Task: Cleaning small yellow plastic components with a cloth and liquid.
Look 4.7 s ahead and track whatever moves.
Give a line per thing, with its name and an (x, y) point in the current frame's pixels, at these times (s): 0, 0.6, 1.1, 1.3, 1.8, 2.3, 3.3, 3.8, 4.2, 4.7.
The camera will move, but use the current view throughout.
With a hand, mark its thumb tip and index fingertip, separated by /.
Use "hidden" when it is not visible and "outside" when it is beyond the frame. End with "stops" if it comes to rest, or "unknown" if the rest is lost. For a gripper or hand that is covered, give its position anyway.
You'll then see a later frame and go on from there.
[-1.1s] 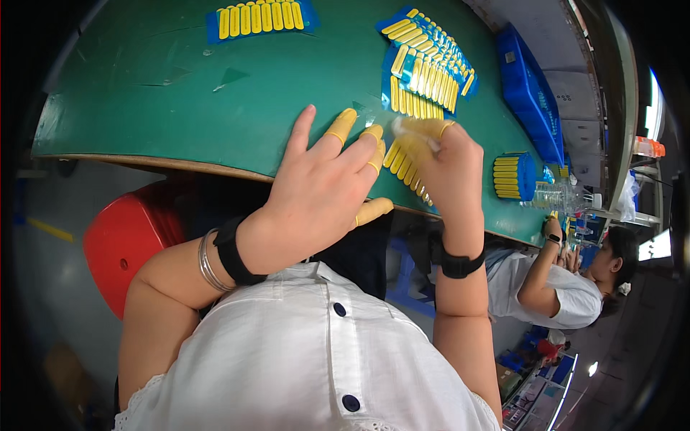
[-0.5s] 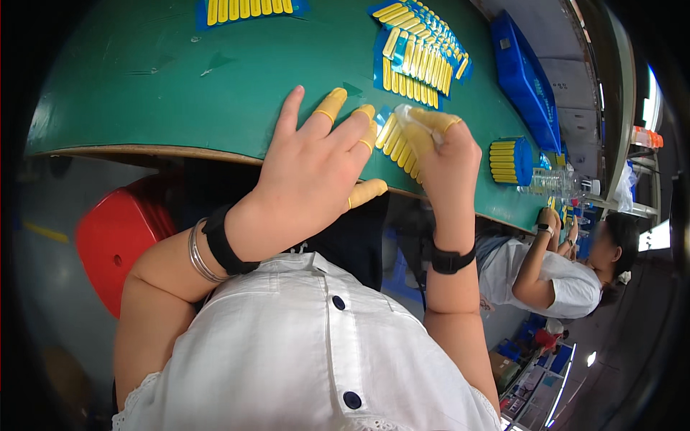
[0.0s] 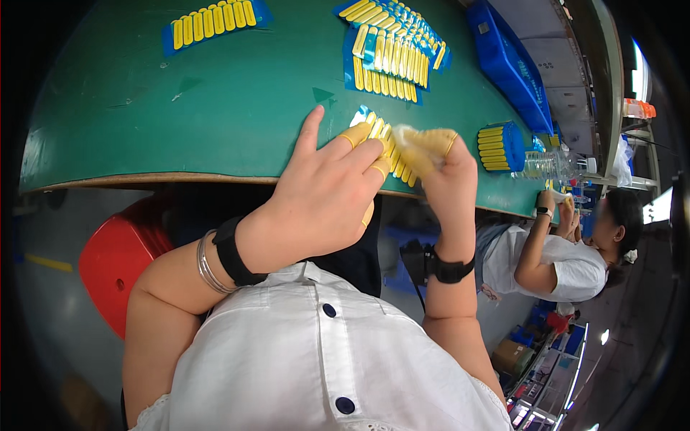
white cloth: (403, 136) (418, 128) (427, 134) (423, 133) (420, 134) (419, 134) (447, 137) (448, 136) (395, 143) (386, 147)
blue sheet of yellow plastic pieces: (388, 149) (394, 154) (402, 189) (406, 222) (228, 14) (207, 22) stops
blue sheet of yellow plastic pieces: (385, 84) (385, 84) (385, 84) (385, 84) (385, 84) (385, 84) (407, 107) (407, 144) (370, 151) (362, 154)
left hand: (352, 193)/(373, 165) (360, 198)/(375, 166) (373, 194)/(405, 177) (395, 221)/(407, 203) (246, 34)/outside (290, 54)/outside (386, 138)/(399, 97) (378, 160)/(393, 135) (337, 214)/(354, 155) (330, 220)/(341, 173)
right hand: (400, 157)/(403, 139) (416, 136)/(421, 125) (426, 134)/(433, 123) (421, 134)/(429, 123) (419, 136)/(427, 123) (418, 136)/(426, 122) (456, 133)/(460, 124) (457, 132)/(462, 122) (403, 157)/(408, 145) (396, 166)/(388, 152)

